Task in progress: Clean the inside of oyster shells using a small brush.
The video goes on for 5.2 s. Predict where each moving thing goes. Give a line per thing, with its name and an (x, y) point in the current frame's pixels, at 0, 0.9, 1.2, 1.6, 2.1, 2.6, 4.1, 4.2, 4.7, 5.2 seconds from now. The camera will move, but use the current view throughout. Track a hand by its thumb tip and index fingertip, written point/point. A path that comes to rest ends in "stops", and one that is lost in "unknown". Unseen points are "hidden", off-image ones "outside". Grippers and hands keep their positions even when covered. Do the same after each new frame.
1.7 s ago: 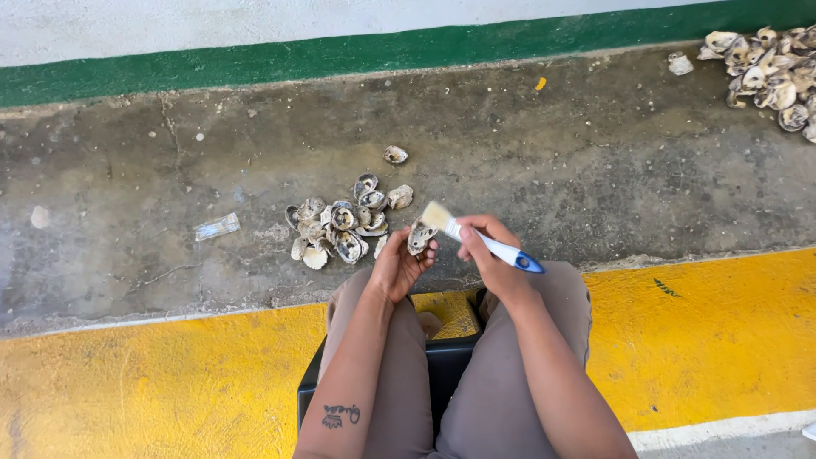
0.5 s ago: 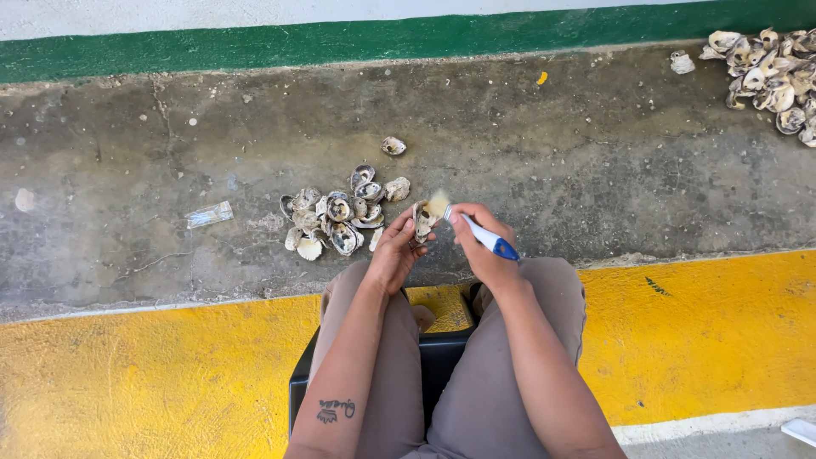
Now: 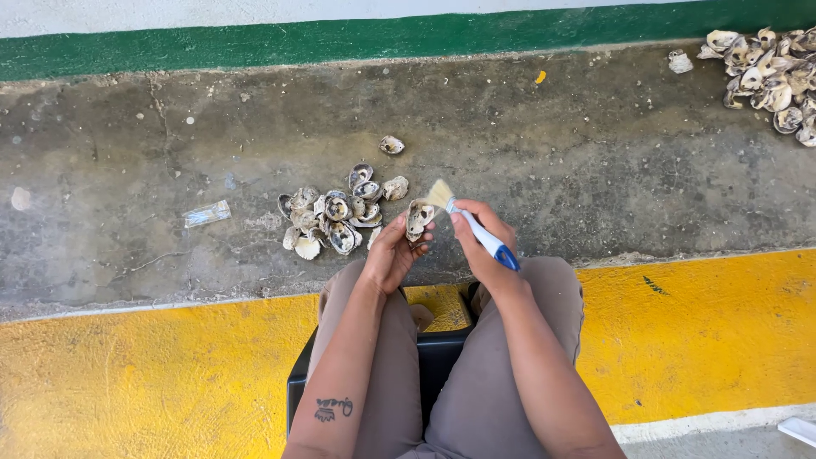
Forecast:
small white and blue paintbrush: (472, 224) (479, 224) (496, 211) (485, 214) (467, 217) (478, 208) (476, 210) (490, 204) (487, 204) (478, 212)
left hand: (401, 217)/(421, 209) (417, 234)/(406, 206) (425, 238)/(416, 211) (427, 242)/(401, 200) (426, 238)/(396, 206) (424, 240)/(401, 202) (430, 235)/(413, 224) (430, 236)/(415, 224) (426, 233)/(411, 222) (394, 217)/(386, 217)
right hand: (455, 215)/(456, 204) (464, 220)/(457, 219) (483, 206)/(481, 196) (469, 209)/(464, 202) (453, 216)/(452, 205) (464, 205)/(466, 195) (470, 202)/(460, 201) (478, 197)/(475, 194) (475, 197)/(469, 194) (464, 209)/(462, 203)

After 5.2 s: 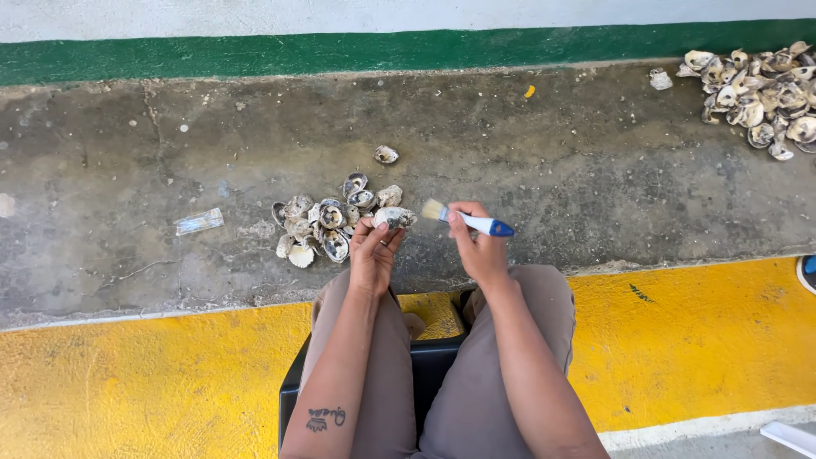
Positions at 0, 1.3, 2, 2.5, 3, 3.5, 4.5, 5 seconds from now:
small white and blue paintbrush: (465, 219) (462, 224) (468, 222) (471, 218) (473, 222) (469, 224) (475, 227) (463, 238)
left hand: (383, 225)/(376, 225) (389, 226)/(384, 222) (404, 237)/(391, 216) (405, 237)/(392, 226) (399, 233)/(388, 225) (391, 227)/(388, 222) (383, 224)/(394, 221) (381, 227)/(392, 220)
right hand: (452, 216)/(450, 210) (450, 221)/(446, 215) (456, 220)/(454, 208) (457, 216)/(459, 205) (460, 220)/(460, 206) (456, 225)/(454, 209) (460, 221)/(457, 208) (450, 235)/(447, 218)

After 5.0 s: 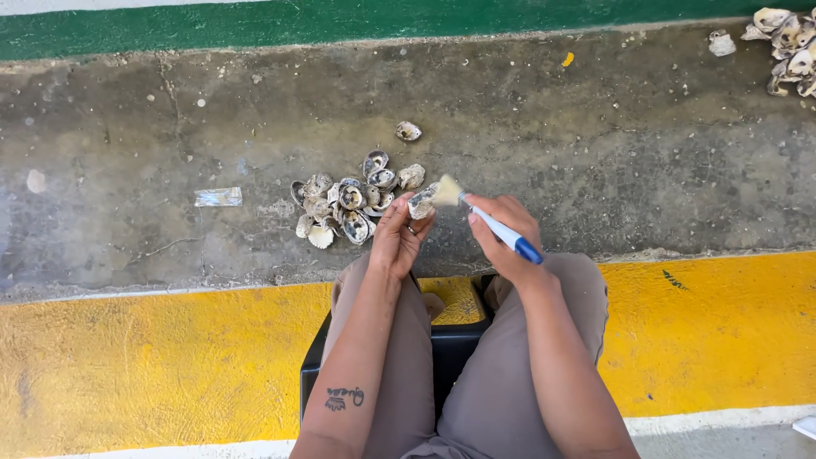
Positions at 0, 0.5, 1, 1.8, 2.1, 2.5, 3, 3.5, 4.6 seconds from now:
small white and blue paintbrush: (485, 219) (479, 217) (472, 231) (470, 242) (482, 221) (467, 228) (475, 222) (481, 219) (491, 209)
left hand: (400, 201)/(411, 195) (404, 202)/(415, 196) (403, 203)/(411, 198) (405, 206)/(412, 197) (407, 208)/(412, 201) (409, 206)/(416, 200) (409, 206)/(423, 205) (428, 219)/(425, 201) (417, 216)/(415, 197)
right hand: (471, 216)/(469, 198) (461, 212)/(463, 195) (468, 235)/(452, 222) (454, 247)/(445, 238) (469, 222)/(462, 210) (456, 230)/(450, 220) (462, 224)/(455, 212) (466, 223)/(458, 213) (476, 207)/(471, 196)

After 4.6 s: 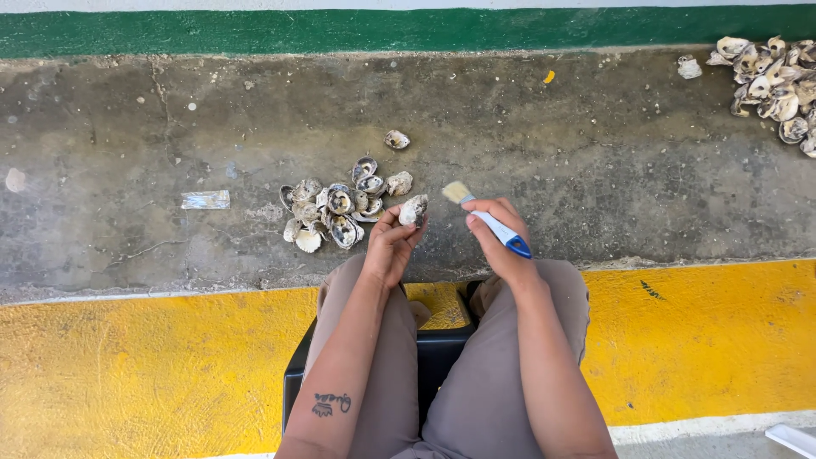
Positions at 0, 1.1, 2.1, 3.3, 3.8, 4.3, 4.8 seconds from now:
small white and blue paintbrush: (486, 219) (453, 238) (457, 239) (456, 233) (457, 231) (462, 236) (459, 239)
left hand: (413, 225)/(410, 207) (401, 213)/(403, 210) (397, 212)/(402, 192) (378, 202)/(409, 211) stops
right hand: (471, 218)/(466, 207) (438, 244)/(431, 234) (444, 243)/(436, 234) (445, 238)/(436, 229) (444, 232)/(438, 222) (450, 237)/(445, 228) (446, 240)/(440, 231)

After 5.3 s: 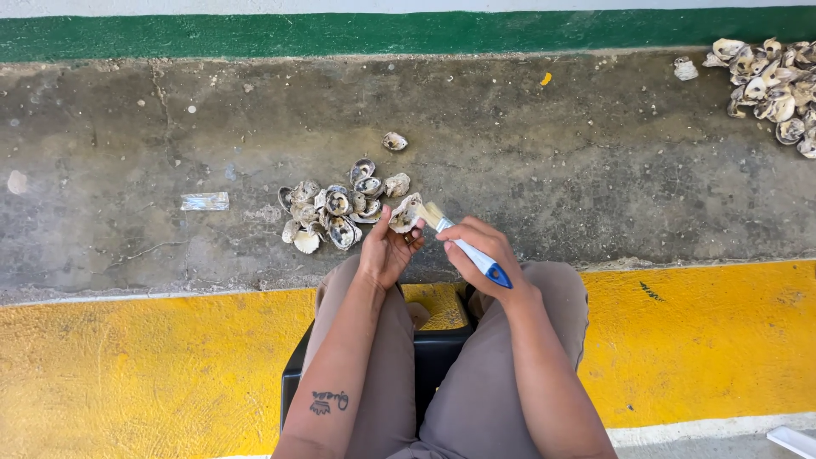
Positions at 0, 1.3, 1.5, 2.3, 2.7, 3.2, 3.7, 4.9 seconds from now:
left hand: (384, 205)/(412, 209) (401, 215)/(409, 206) (404, 217)/(411, 206) (400, 213)/(402, 200) (401, 217)/(405, 202) (402, 218)/(414, 202) (399, 216)/(415, 205) (386, 214)/(401, 207)
right hand: (451, 246)/(442, 238) (453, 228)/(451, 205) (437, 248)/(430, 226) (452, 233)/(452, 214) (444, 250)/(441, 234) (442, 252)/(437, 240) (439, 250)/(432, 236) (437, 246)/(442, 227)

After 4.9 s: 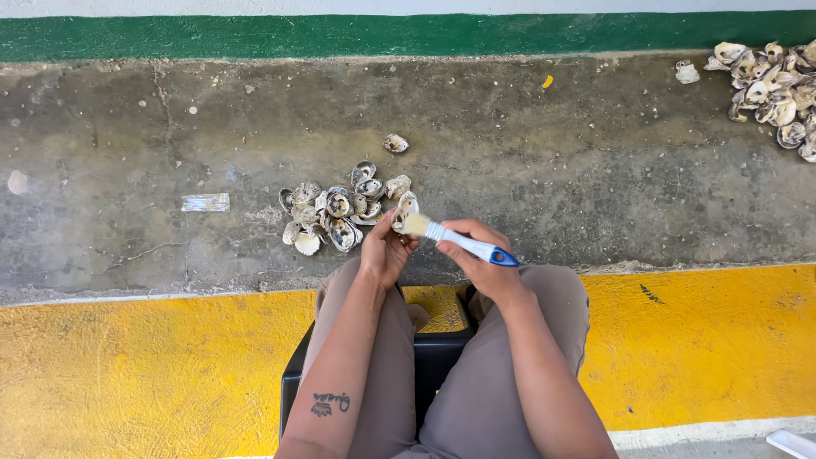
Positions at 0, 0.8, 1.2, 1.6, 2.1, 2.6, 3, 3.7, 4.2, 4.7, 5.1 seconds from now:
left hand: (387, 214)/(402, 206) (397, 212)/(413, 202) (401, 212)/(415, 202) (403, 213)/(416, 201) (395, 210)/(407, 198) (398, 206)/(418, 204) (394, 205)/(413, 203) (400, 207)/(415, 200) (404, 208)/(421, 201) (411, 212)/(417, 201) (412, 214)/(417, 203)
right hand: (438, 246)/(443, 227) (434, 244)/(437, 232) (438, 237)/(445, 224) (440, 236)/(449, 222) (439, 238)/(447, 225) (441, 235)/(446, 220) (436, 243)/(439, 227) (449, 236)/(453, 213) (447, 239)/(449, 215) (451, 229)/(451, 209) (448, 230)/(448, 209)

